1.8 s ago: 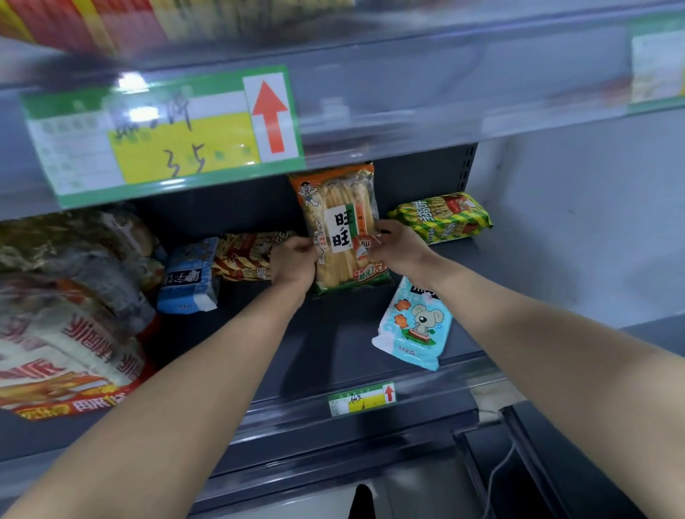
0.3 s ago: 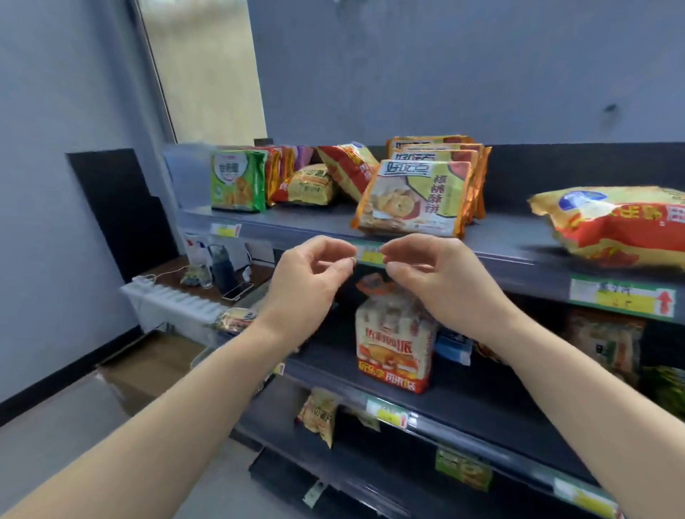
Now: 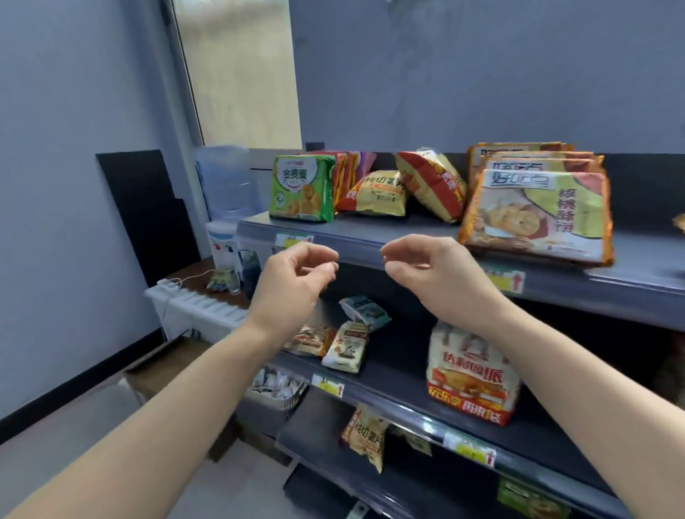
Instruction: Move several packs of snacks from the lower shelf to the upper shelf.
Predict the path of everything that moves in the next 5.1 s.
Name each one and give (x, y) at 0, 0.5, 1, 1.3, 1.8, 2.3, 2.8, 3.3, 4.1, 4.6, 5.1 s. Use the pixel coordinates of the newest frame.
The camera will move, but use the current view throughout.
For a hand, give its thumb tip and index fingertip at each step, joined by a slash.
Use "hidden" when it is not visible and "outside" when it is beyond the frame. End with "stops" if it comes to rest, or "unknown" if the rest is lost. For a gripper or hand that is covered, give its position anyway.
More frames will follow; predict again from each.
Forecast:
orange rice cracker pack: (310, 340) (310, 340) (288, 326) (290, 330) (301, 333) (285, 326) (348, 349) (643, 482) outside outside outside
left hand: (331, 265)/(341, 261) (279, 294)/(287, 287) (277, 334)/(277, 335) (266, 330)/(266, 330) (289, 325)/(290, 317) (276, 320)/(270, 319) (337, 345)/(333, 346) (605, 481)/(597, 475) (677, 423)/(669, 417) outside outside
right hand: (386, 262)/(377, 251) (331, 299)/(326, 292) (305, 317)/(309, 319) (299, 323)/(305, 321) (302, 343)/(304, 346) (290, 325)/(288, 324) (352, 357)/(356, 353) (664, 517)/(683, 498) outside outside outside

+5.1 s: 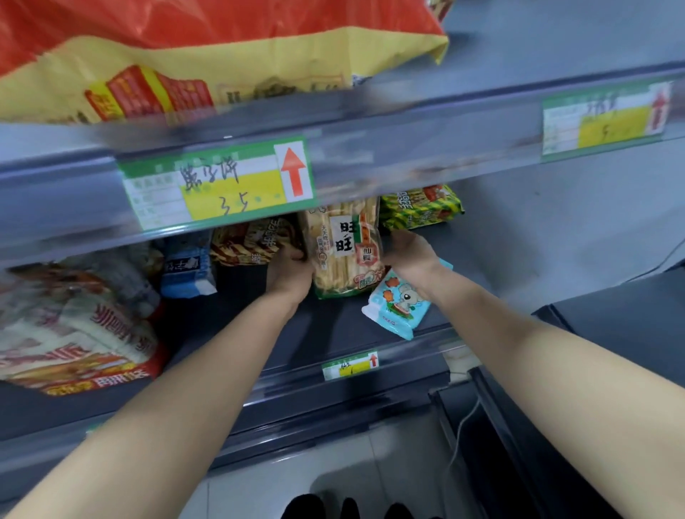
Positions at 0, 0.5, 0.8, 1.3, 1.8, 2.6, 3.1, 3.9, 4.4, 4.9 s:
orange rice cracker pack: (342, 241) (366, 284) stops
teal koala biscuit pack: (401, 300) (401, 300) (412, 290) (439, 275) (434, 304) (558, 324) outside hidden outside outside
left hand: (314, 259)/(310, 256) (375, 269)/(379, 265) (398, 289)/(391, 285) (411, 300)/(425, 284) (395, 345)/(407, 336) (534, 412)/(502, 465) unknown
right hand: (375, 251)/(381, 253) (459, 276)/(452, 273) (436, 304)/(431, 303) (453, 296)/(448, 288) (455, 336)/(456, 316) (660, 351)/(650, 355) unknown

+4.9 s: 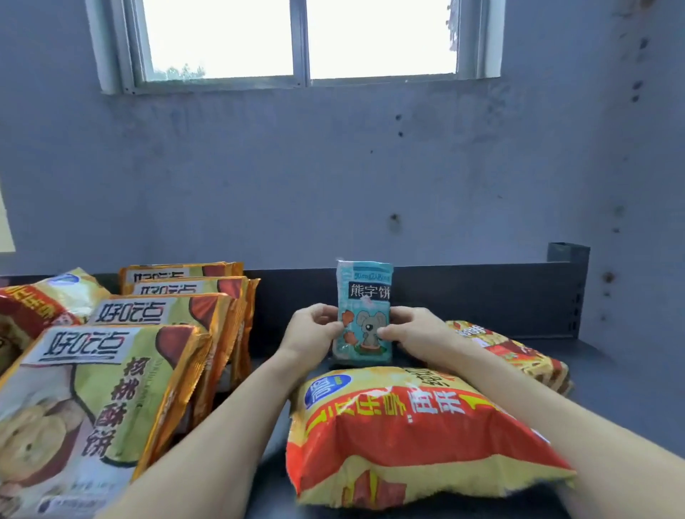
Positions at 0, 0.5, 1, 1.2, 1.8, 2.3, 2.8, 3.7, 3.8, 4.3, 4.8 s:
left hand: (341, 322)/(345, 315) (343, 330)/(347, 310) (345, 326)/(352, 305) (334, 304)/(338, 289) (364, 268)/(380, 262) unknown
right hand: (378, 331)/(370, 318) (388, 338)/(378, 309) (388, 335)/(382, 310) (399, 301)/(398, 284) (443, 319)/(427, 305) outside outside outside outside outside outside

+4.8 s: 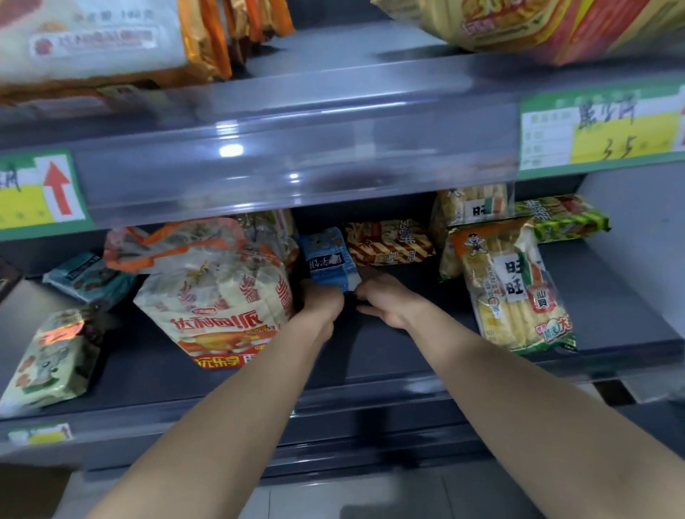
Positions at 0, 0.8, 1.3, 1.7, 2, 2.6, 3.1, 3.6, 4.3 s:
blue koala biscuit pack: (329, 261) (380, 316) (394, 324) (462, 362) (670, 410) hidden outside outside outside
left hand: (331, 291)/(325, 283) (369, 311)/(358, 275) (385, 352)/(376, 340) (452, 418)/(436, 416) outside unknown
right hand: (358, 292)/(344, 273) (404, 353)/(401, 356) (414, 346)/(403, 340) (501, 384)/(494, 383) outside unknown

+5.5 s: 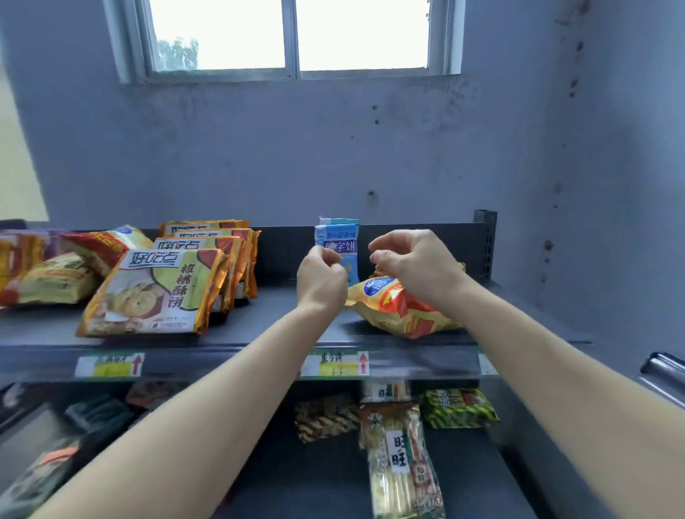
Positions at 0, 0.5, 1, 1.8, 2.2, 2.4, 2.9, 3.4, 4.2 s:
cream koala biscuit pack: (40, 475) (40, 475) (40, 475) (34, 487) (61, 491) (59, 493) (56, 504) (167, 507) (307, 237)
left hand: (331, 266)/(339, 259) (155, 350)/(165, 344) outside outside outside outside outside outside/(42, 515) (246, 255)/(234, 240)
right hand: (376, 251)/(366, 248) (196, 347)/(189, 343) outside outside (12, 487)/(16, 487) (14, 486)/(9, 486) outside outside (256, 260)/(266, 241)

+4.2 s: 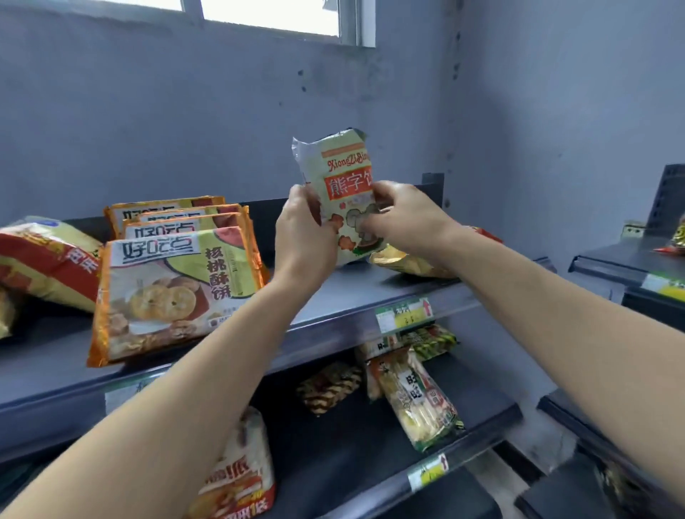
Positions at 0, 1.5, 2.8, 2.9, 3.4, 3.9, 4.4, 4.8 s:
cream koala biscuit pack: (345, 198) (380, 222) hidden hidden hidden hidden hidden hidden
teal koala biscuit pack: (24, 495) (24, 495) (24, 495) (24, 495) (24, 495) (25, 494) (31, 512) outside
left hand: (329, 215)/(321, 200) (359, 228)/(352, 219) outside outside outside outside outside outside
right hand: (354, 218)/(348, 199) (390, 225)/(372, 211) outside outside outside outside outside outside

